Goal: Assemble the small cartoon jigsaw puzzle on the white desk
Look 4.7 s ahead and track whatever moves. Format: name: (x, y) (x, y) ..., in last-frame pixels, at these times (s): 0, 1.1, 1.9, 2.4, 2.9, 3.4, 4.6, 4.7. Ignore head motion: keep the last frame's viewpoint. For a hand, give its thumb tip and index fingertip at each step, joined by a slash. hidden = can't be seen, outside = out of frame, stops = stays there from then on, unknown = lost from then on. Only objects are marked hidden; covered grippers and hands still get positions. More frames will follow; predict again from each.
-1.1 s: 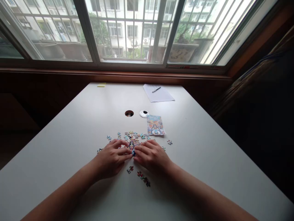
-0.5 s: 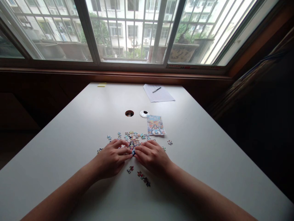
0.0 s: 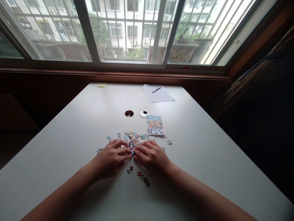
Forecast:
left hand: (125, 158)/(134, 157) (124, 158)/(134, 156) (125, 158)/(134, 157) (126, 157)/(134, 157) (125, 158)/(134, 156) (128, 156)/(134, 154) (134, 155)/(135, 153) (134, 155)/(134, 153)
right hand: (135, 155)/(135, 153) (136, 155)/(136, 154) (143, 146)/(140, 147) (139, 154)/(139, 156) (141, 158)/(138, 155) (143, 156)/(142, 155) stops

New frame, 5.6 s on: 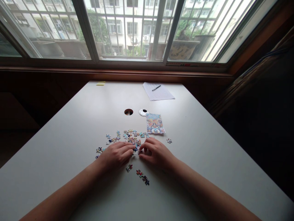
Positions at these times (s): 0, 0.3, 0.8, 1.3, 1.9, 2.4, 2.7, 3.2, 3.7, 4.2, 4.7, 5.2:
right hand: (141, 155)/(140, 152) (142, 154)/(141, 152) (142, 153)/(141, 152) (141, 154)/(141, 155) (141, 154)/(141, 153) (139, 155)/(138, 155) (140, 158)/(138, 158) (140, 160)/(138, 158) (144, 161)/(136, 162) (142, 155)/(134, 151) (139, 156)/(137, 152) (138, 153)/(138, 151)

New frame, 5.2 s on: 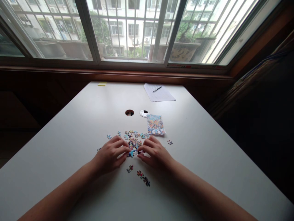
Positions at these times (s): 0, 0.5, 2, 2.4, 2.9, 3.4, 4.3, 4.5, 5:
left hand: (127, 153)/(132, 152) (128, 157)/(134, 156) (129, 159)/(136, 154) (130, 159)/(136, 155) (131, 158)/(136, 155) (130, 159)/(135, 155) (123, 152)/(130, 152) (119, 146)/(122, 145) (124, 155)/(126, 152)
right hand: (138, 154)/(138, 152) (138, 155)/(138, 152) (140, 158)/(139, 157) stops

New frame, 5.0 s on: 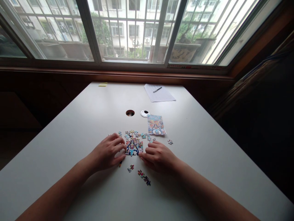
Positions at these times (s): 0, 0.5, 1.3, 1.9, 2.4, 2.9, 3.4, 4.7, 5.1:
dark multicolored puzzle piece: (127, 153) (126, 152) (121, 142) (110, 135) (108, 134) (104, 134) (105, 135) hidden hidden
left hand: (125, 154)/(126, 151) (126, 153)/(126, 151) (120, 143)/(118, 143) (110, 135)/(107, 136) (108, 134)/(107, 136) (105, 134)/(102, 136) (105, 135)/(102, 137) (110, 143)/(111, 140) (111, 145)/(113, 142)
right hand: (142, 158)/(141, 157) (142, 158)/(141, 157) (143, 158)/(141, 157) (143, 158)/(141, 157) (143, 160)/(141, 160) (145, 163)/(143, 162) (146, 161)/(144, 161) stops

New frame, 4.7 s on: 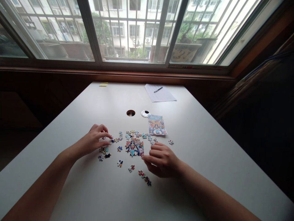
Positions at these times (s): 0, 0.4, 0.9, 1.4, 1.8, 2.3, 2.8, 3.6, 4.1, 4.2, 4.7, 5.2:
navy patterned puzzle piece: (112, 141) (113, 143) (115, 149) (116, 150) (121, 156) (125, 157) (125, 154) (127, 153) stops
left hand: (110, 143)/(112, 140) (111, 145)/(113, 142) (115, 150)/(115, 149) (113, 150)/(117, 151) (120, 159)/(120, 156) (123, 157)/(124, 156) (126, 155)/(126, 153) (128, 153)/(127, 151) (125, 153)/(128, 150) (124, 154)/(129, 152) (124, 155)/(131, 153) (120, 151)/(128, 148)
right hand: (146, 160)/(145, 161) (146, 161)/(144, 161) (146, 161)/(144, 161) (146, 161)/(145, 161) (145, 161)/(144, 162) (145, 161)/(144, 161) (145, 161)/(144, 162) (142, 158)/(135, 153) stops

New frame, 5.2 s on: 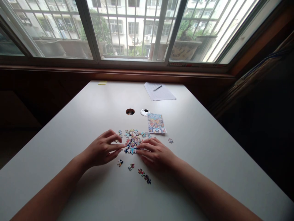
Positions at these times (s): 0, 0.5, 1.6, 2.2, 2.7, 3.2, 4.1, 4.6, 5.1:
left hand: (120, 150)/(128, 147) (121, 155)/(130, 153) (121, 151)/(123, 151) stops

